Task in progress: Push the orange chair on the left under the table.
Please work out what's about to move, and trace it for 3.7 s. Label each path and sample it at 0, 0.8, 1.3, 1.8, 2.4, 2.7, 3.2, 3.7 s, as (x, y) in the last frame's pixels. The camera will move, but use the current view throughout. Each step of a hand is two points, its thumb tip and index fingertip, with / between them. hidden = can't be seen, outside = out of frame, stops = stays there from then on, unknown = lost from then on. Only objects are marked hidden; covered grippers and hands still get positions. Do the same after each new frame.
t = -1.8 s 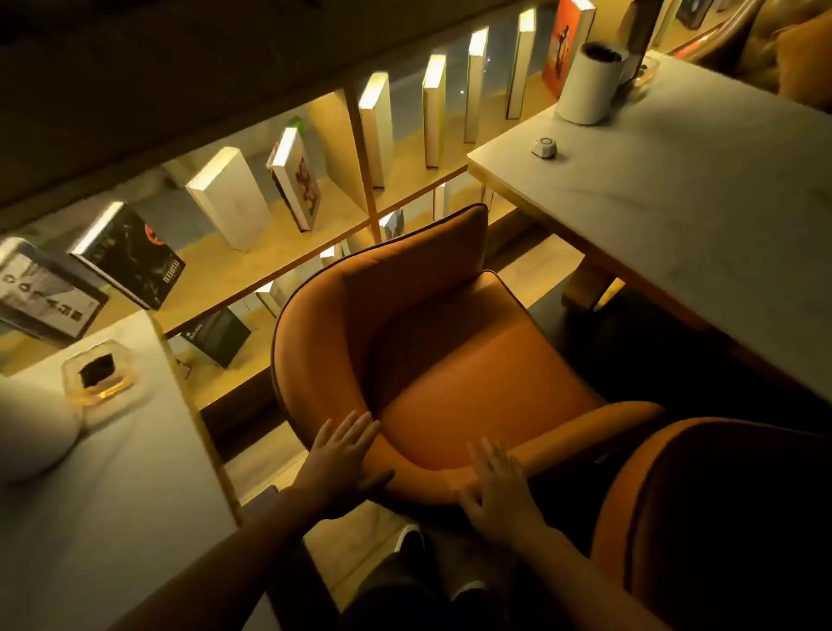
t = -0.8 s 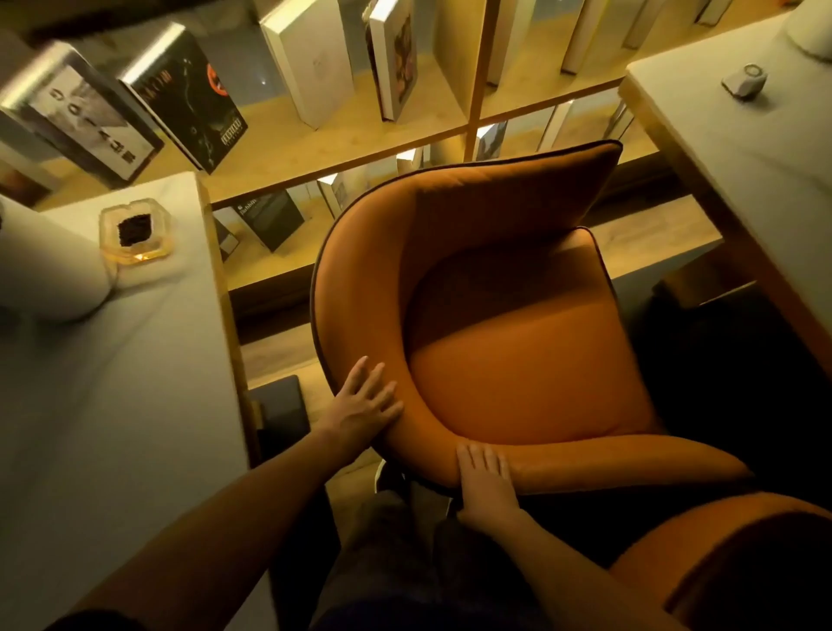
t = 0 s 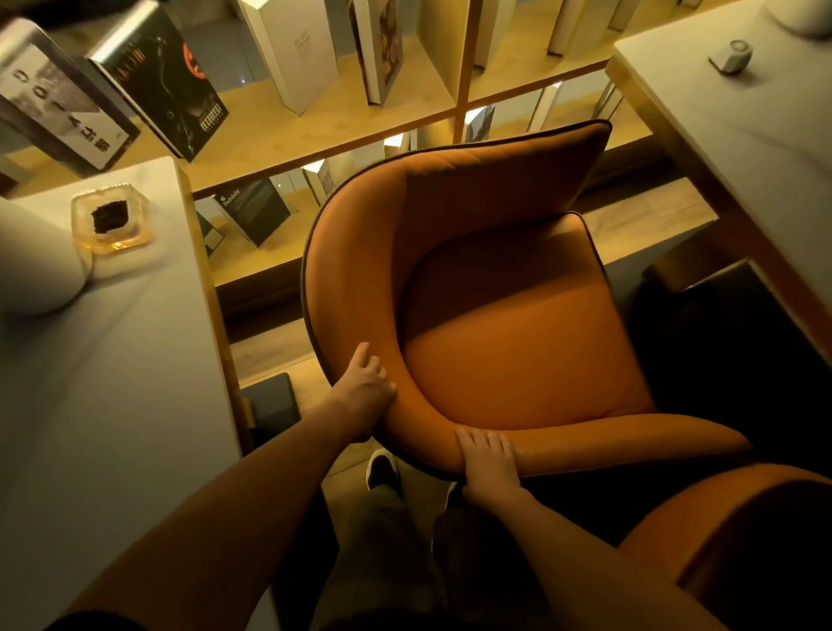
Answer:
orange leather armchair: (478, 316) (461, 336) (461, 322) (461, 291) (467, 253) (467, 249) (459, 246) (481, 243)
left hand: (374, 410)/(386, 386) (367, 476)/(386, 423) (381, 455)/(404, 422) (391, 411)/(410, 390) (405, 379)/(422, 358) (409, 373)/(425, 354) (411, 403)/(423, 359) (356, 351)/(393, 311)
right hand: (464, 473)/(457, 422) (471, 521)/(457, 457) (478, 502)/(453, 449) (485, 466)/(459, 416) (496, 419)/(468, 372) (498, 415)/(471, 368) (455, 418)/(459, 382) (422, 405)/(438, 374)

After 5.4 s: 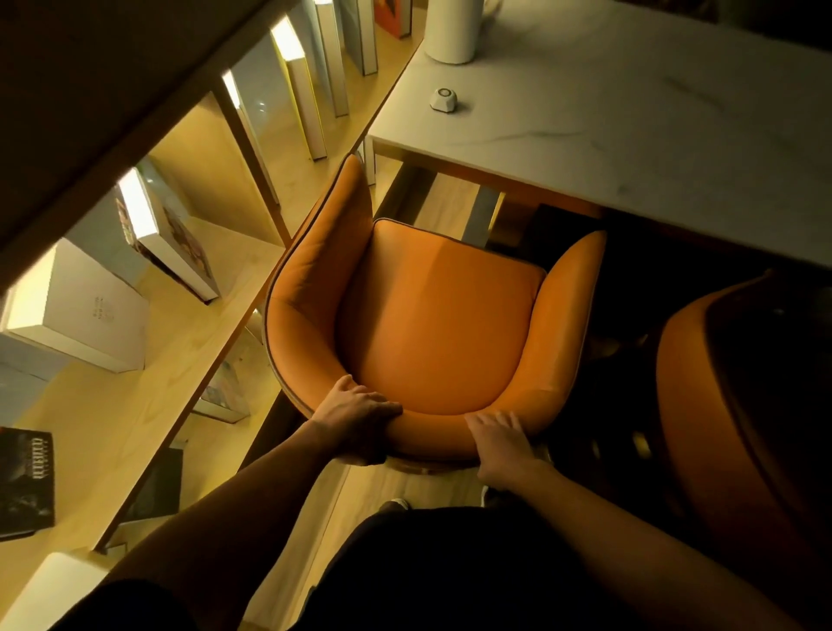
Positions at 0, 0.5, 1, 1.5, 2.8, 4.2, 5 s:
orange leather armchair: (429, 332) (423, 341) (426, 312) (428, 304) (416, 312) (421, 275) (434, 244)
left hand: (384, 471)/(403, 419) (382, 471)/(398, 422) (383, 461)/(392, 427) (378, 453)/(401, 400) (373, 452)/(395, 403) (386, 394)/(408, 366) (390, 359)/(409, 333)
right hand: (474, 462)/(463, 411) (455, 475)/(438, 435) (430, 480)/(431, 421) (434, 469)/(425, 409) (433, 469)/(438, 414) (428, 413)/(420, 371) (421, 380)/(421, 334)

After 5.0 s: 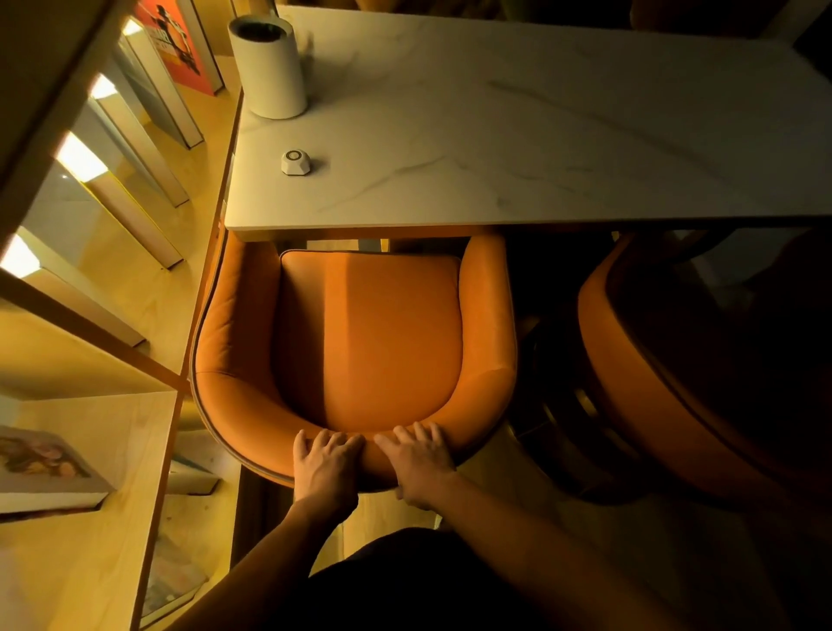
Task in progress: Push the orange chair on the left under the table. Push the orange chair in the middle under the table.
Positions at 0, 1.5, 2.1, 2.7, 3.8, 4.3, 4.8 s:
orange leather armchair: (360, 354) (351, 366) (353, 362) (341, 356) (354, 307) stops
orange leather armchair: (722, 364) (722, 364) (722, 364) (722, 364) (722, 364) (745, 370) (730, 363)
left hand: (358, 480)/(364, 438) (481, 487)/(447, 427) (467, 446)/(448, 412) (520, 408)/(480, 399) (654, 419)/(653, 375) (705, 373)/(666, 352) (687, 369)/(660, 367)
right hand: (399, 486)/(378, 434) (511, 424)/(473, 399) (503, 383)/(468, 378) (512, 391)/(479, 364) (714, 457)/(738, 424) (728, 399)/(704, 410) (718, 398)/(705, 422)

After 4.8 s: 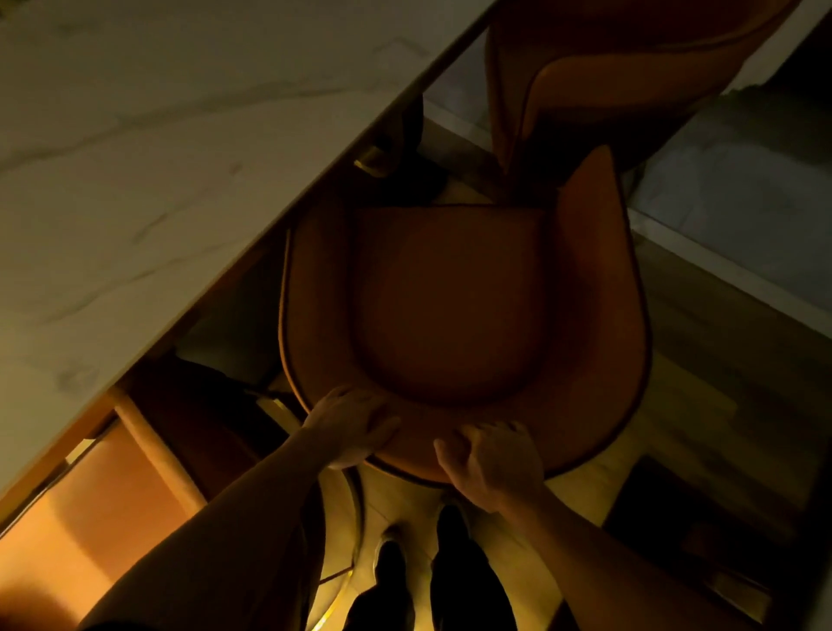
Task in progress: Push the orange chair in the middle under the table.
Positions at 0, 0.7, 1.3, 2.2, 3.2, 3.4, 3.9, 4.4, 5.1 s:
orange leather armchair: (458, 323) (451, 324) (428, 376) (430, 371) (465, 311) (464, 311) (462, 314) (434, 364) (420, 386)
left hand: (399, 415)/(394, 401) (395, 409)/(377, 419) (444, 517)/(410, 525) (346, 481)/(352, 476) (395, 392)/(392, 377) (396, 391)/(396, 369) (394, 388)/(372, 399) (377, 477)/(354, 492) (371, 508)/(346, 531)
right hand: (439, 437)/(462, 439) (438, 434)/(475, 454) (506, 511)/(512, 487) (449, 535)/(466, 520) (519, 415)/(524, 393) (485, 417)/(505, 406) (419, 463)/(437, 416) (417, 555)/(431, 489) (417, 591)/(427, 518)

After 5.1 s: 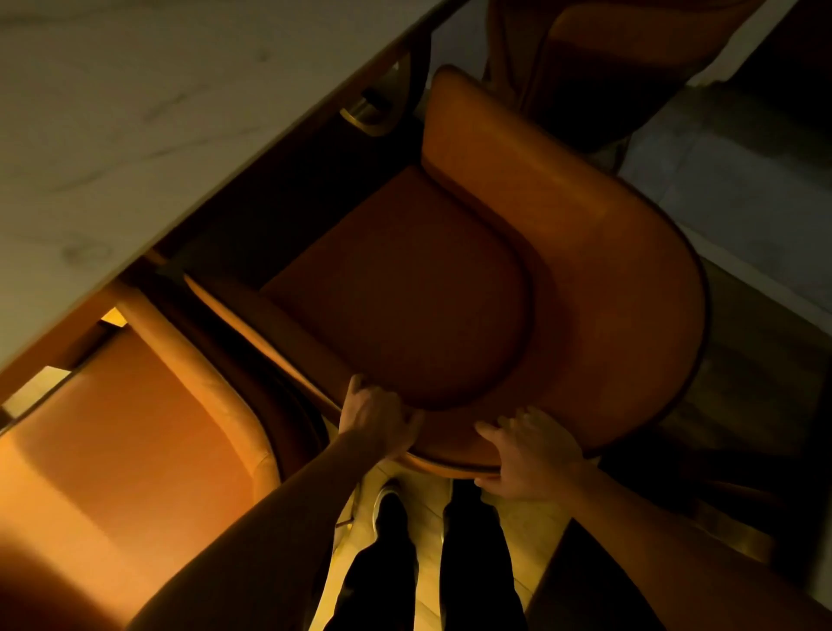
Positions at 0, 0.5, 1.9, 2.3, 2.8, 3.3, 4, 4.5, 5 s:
orange leather armchair: (458, 297) (460, 295) (491, 291) (483, 287) (452, 232) (436, 235) (445, 235) (488, 222) (502, 229)
left hand: (422, 403)/(392, 431) (422, 409)/(401, 421) (624, 469)/(570, 390) (591, 457)/(570, 388) (558, 370)/(529, 311) (562, 376)/(529, 312) (563, 375)/(530, 310) (584, 357)/(532, 308) (571, 353)/(558, 329)
right hand: (475, 479)/(476, 416) (474, 483)/(475, 420) (676, 390)/(623, 357) (664, 387)/(623, 376) (610, 297)/(563, 278) (622, 319)/(571, 292) (615, 314)/(560, 282) (624, 280)/(566, 265) (630, 288)/(580, 282)

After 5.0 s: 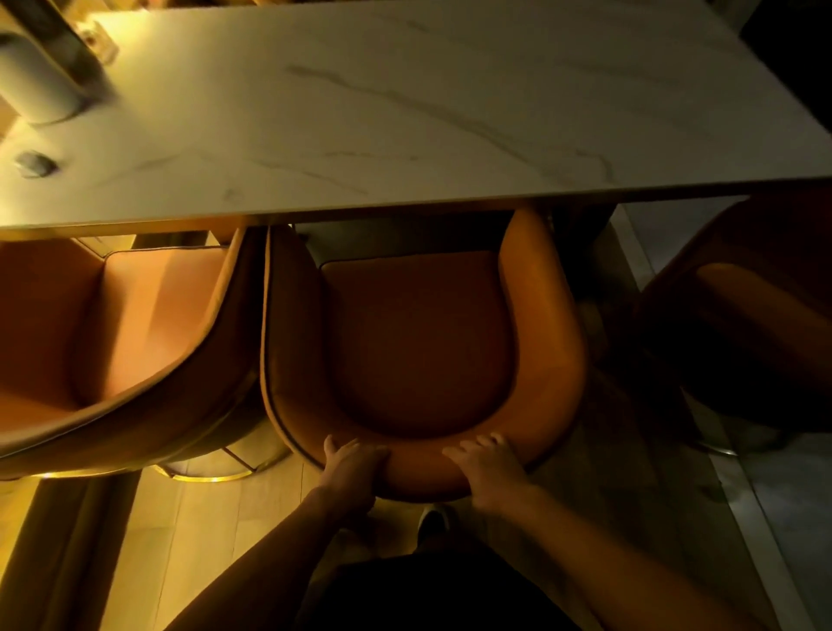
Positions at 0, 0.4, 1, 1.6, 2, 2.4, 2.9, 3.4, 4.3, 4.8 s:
orange leather armchair: (421, 358) (420, 362) (402, 346) (405, 353) (412, 360) (411, 347) (411, 332) (412, 333) (411, 309) (410, 309)
left hand: (376, 480)/(394, 459) (381, 487)/(390, 449) (345, 471)/(364, 441) (378, 504)/(391, 446) (370, 532)/(382, 475) (379, 483)/(391, 455) (403, 471)/(408, 406) (426, 445)/(400, 403) (435, 420)/(393, 371) (425, 415)/(398, 375)
right hand: (468, 490)/(442, 447) (471, 513)/(442, 452) (487, 477)/(454, 431) (478, 493)/(453, 435) (470, 511)/(450, 453) (477, 487)/(449, 438) (493, 439)/(459, 396) (428, 458)/(443, 403) (445, 419)/(447, 379) (439, 415)/(443, 373)

